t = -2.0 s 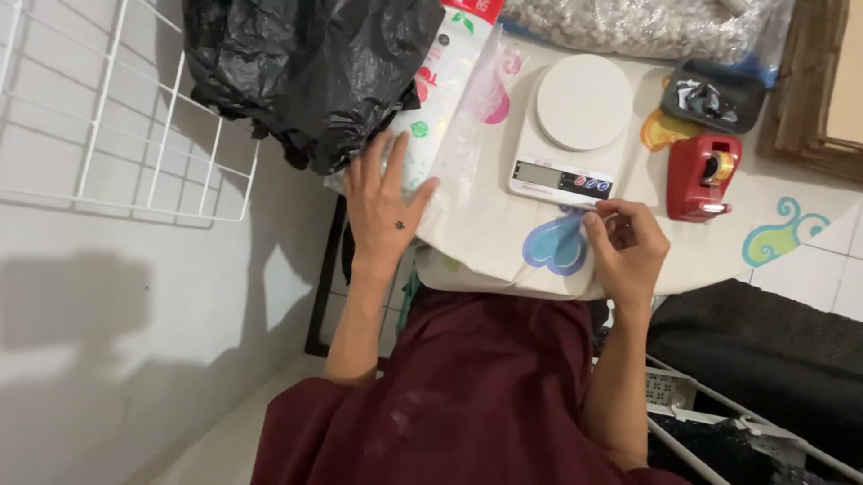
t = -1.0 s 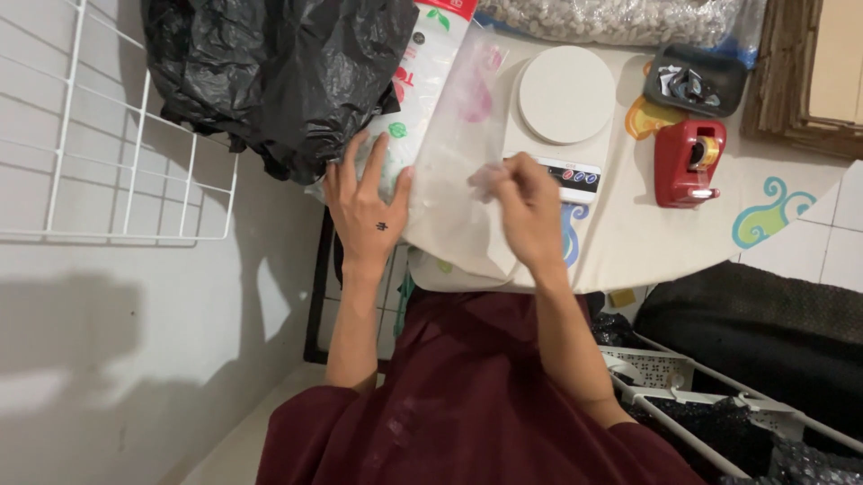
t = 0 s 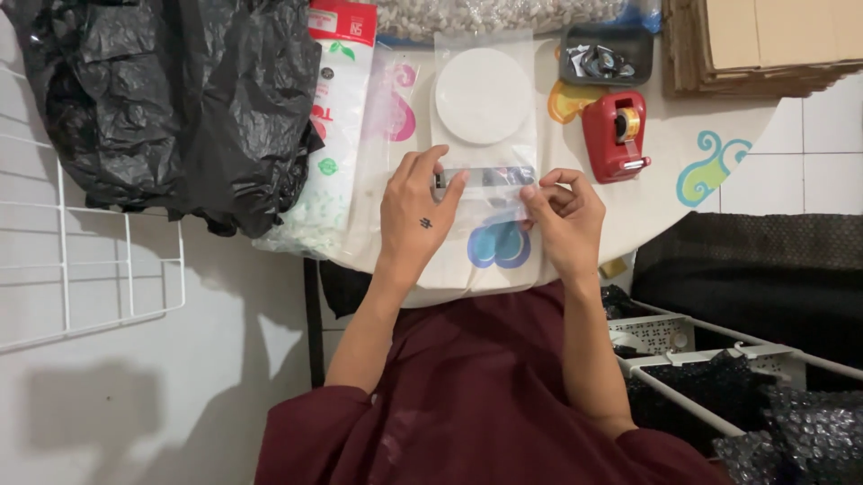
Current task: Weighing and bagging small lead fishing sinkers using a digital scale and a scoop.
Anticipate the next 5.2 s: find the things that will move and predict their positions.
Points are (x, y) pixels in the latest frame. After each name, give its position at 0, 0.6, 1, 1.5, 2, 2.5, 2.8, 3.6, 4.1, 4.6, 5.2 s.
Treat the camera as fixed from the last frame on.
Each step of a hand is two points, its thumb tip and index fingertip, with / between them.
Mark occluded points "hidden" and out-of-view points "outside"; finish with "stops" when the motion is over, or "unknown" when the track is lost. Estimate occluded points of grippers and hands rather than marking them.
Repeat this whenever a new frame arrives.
small clear plastic bag: (484, 128) (485, 20) outside outside outside outside outside outside outside outside (501, 4)
left hand: (462, 174)/(447, 152) (421, 4)/(430, 14) outside outside outside (405, 3)/outside (405, 4)/outside (439, 14)/outside (512, 33)/outside (466, 12)/(468, 10) (520, 38)/(536, 25)
right hand: (527, 187)/(543, 188) (534, 51)/(548, 44) (561, 27)/outside (434, 128)/(464, 39) (450, 138)/(473, 55) (464, 136)/(454, 150) (571, 363)/(577, 395) outside outside (497, 19)/(508, 7) (511, 19)/outside

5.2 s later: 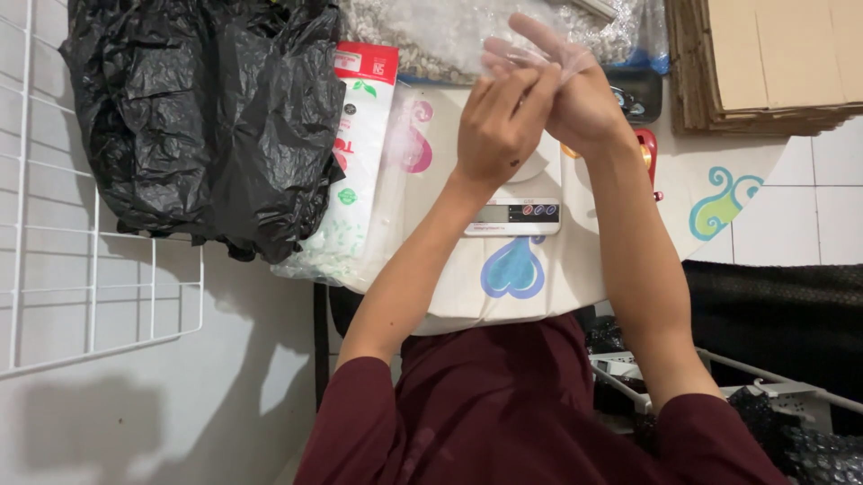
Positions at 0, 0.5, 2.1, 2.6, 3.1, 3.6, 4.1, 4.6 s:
small clear plastic bag: (519, 47) (540, 54) (400, 45) (403, 43) (396, 44) (396, 43) (388, 38) (381, 37)
metal scoop: (593, 8) (593, 8) outside outside outside outside outside (559, 0)
left hand: (538, 79)/(553, 68) (513, 76)/(465, 21) (386, 24)/(394, 7) (385, 23)/(394, 4) (384, 26)/(391, 4) (383, 24)/(393, 5) (378, 23)/(388, 13) (357, 19)/(374, 10)
right hand: (528, 61)/(515, 22) (506, 57)/outside outside outside (580, 10)/(591, 17) (553, 3)/(537, 14) (573, 2)/(560, 12) (609, 15)/(608, 43)

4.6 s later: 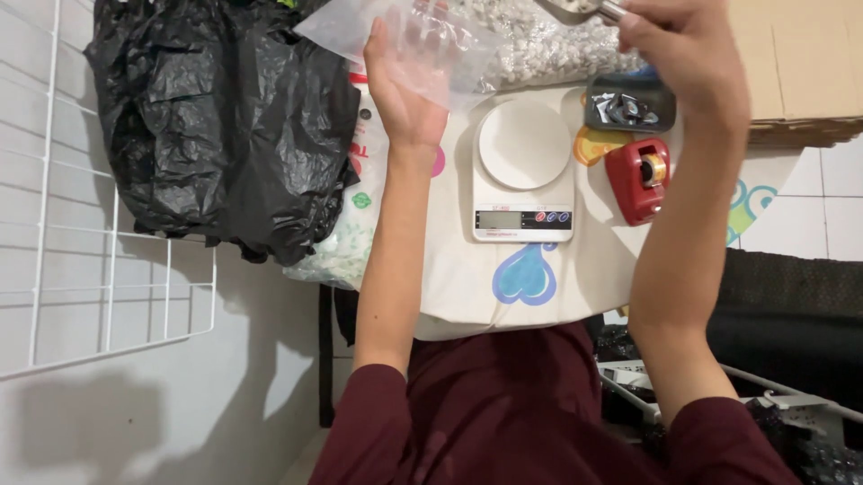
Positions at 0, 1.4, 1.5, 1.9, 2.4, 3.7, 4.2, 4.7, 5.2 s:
small clear plastic bag: (402, 43) (430, 50) (427, 55) (442, 62) (449, 58) (480, 63) stops
metal scoop: (577, 9) (497, 58) (490, 66) (499, 60) (509, 46) hidden outside outside outside
left hand: (380, 25)/(395, 16) (397, 52)/(447, 27) (394, 50)/(452, 24) (396, 52)/(477, 20) (406, 53)/(437, 22) (407, 58)/(420, 48) (404, 57)/(421, 46) stops
right hand: (626, 24)/(625, 51) (546, 65)/(547, 59) (548, 67)/(547, 62) (549, 63)/(551, 53) (574, 25)/(578, 31) outside outside outside outside/(585, 0)

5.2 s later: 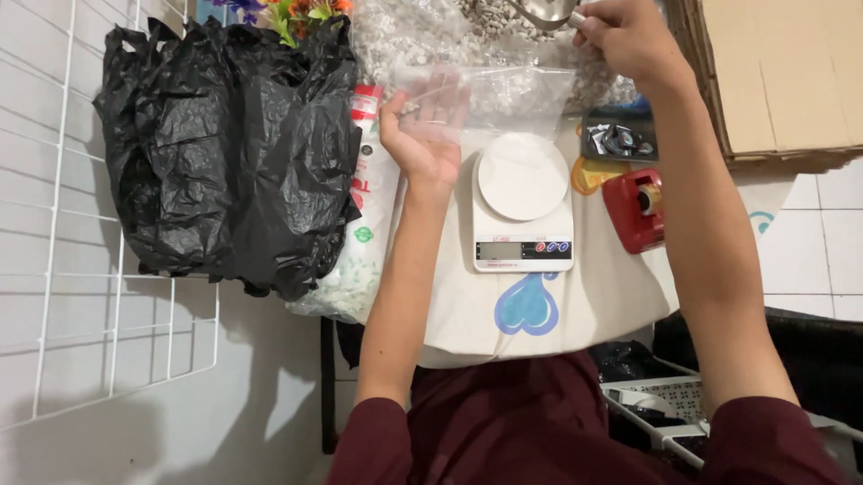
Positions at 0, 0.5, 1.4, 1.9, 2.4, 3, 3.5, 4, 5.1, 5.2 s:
small clear plastic bag: (475, 102) (472, 102) (453, 107) (453, 110) (456, 106) (451, 112) (460, 110) (475, 108) stops
metal scoop: (546, 12) (586, 16) (577, 142) (478, 107) (472, 95) (466, 122) (574, 119) (588, 41) hidden hidden
left hand: (402, 97)/(421, 84) (404, 99)/(420, 85) (385, 103)/(410, 96) (383, 113)/(413, 87) (381, 114)/(389, 87) (379, 113)/(407, 79) (380, 116)/(406, 91) (388, 111)/(431, 90) stops
right hand: (585, 19)/(575, 39) (630, 27)/(618, 51) (647, 161)/(629, 144) (528, 118)/(527, 109) (510, 107)/(514, 99) (515, 127)/(514, 110) (642, 95)/(638, 89) (622, 28)/(633, 30) (613, 16)/(597, 25) (620, 13)/(606, 24)

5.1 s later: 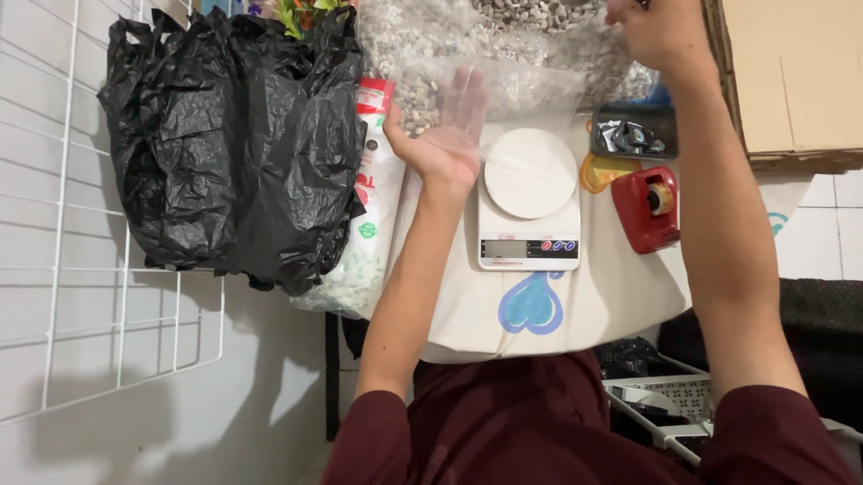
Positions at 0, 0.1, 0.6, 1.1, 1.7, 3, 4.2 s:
small clear plastic bag: (483, 108) (484, 109) (474, 100) (473, 103) (478, 115) (455, 110) (497, 110)
metal scoop: hidden hidden (625, 23) (659, 134) (542, 161) (469, 117) (569, 54)
left hand: (395, 103)/(438, 86) (395, 104)/(437, 87) (390, 106)/(433, 87) (386, 111)/(432, 85) (391, 109)/(420, 83) (392, 114)/(422, 86) (431, 97)/(435, 93)
right hand: (628, 10)/(611, 20) (635, 7)/(620, 18) (673, 35)/(669, 47) (735, 155)/(729, 135) (616, 171)/(604, 149) (530, 125)/(527, 109) (628, 79)/(654, 68)

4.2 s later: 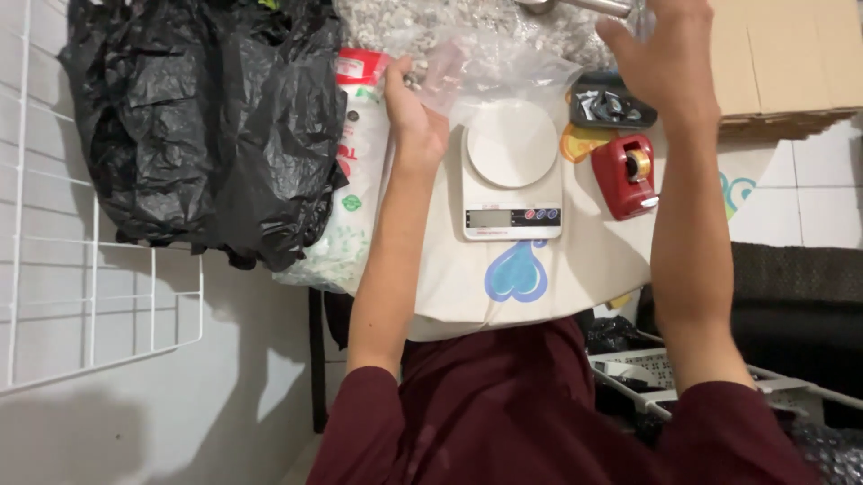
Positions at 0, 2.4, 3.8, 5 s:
small clear plastic bag: (479, 74) (524, 98) (583, 80) hidden
left hand: (412, 62)/(416, 58) (465, 61)/(500, 70) (482, 51)/(543, 101) unknown

